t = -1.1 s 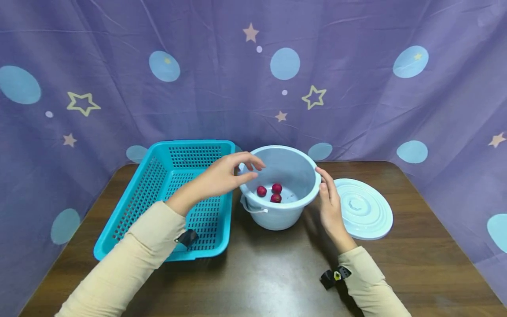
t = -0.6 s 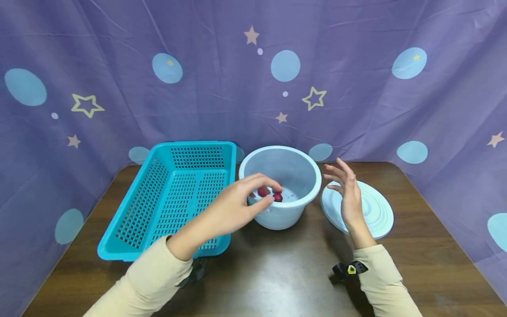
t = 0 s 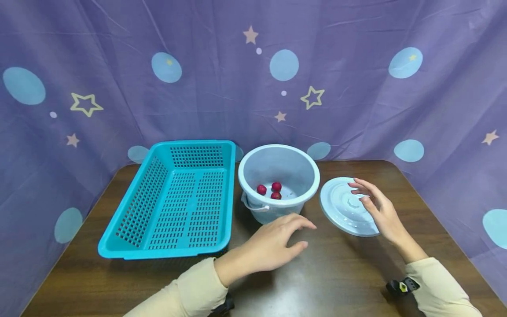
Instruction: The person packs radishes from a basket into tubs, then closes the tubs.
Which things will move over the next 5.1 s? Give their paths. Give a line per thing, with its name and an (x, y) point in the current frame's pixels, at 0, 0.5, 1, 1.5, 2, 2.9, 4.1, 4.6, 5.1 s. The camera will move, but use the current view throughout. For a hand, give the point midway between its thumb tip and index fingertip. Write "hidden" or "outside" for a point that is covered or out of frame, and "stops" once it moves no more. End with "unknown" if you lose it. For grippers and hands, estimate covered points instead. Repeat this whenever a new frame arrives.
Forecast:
round light blue lid: (354, 205) (354, 205) (354, 205) (356, 204) (355, 203) (354, 203) (387, 191) (391, 188) (370, 184)
left hand: (306, 235) (320, 226) (322, 210) (323, 205) (324, 207) (324, 207) (349, 197) (345, 195) (327, 192)
right hand: (352, 187) (367, 210) (380, 214) (377, 213) (377, 215) (374, 215) (421, 199) (434, 194) unknown

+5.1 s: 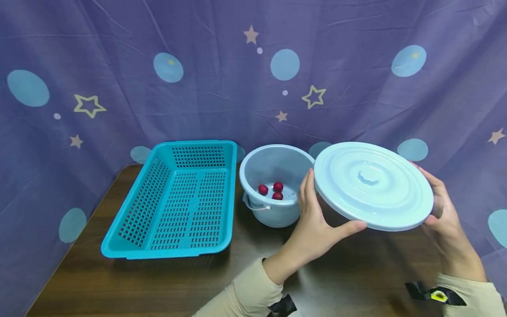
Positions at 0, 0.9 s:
round light blue lid: (372, 183) (291, 168)
left hand: (329, 192) (254, 174)

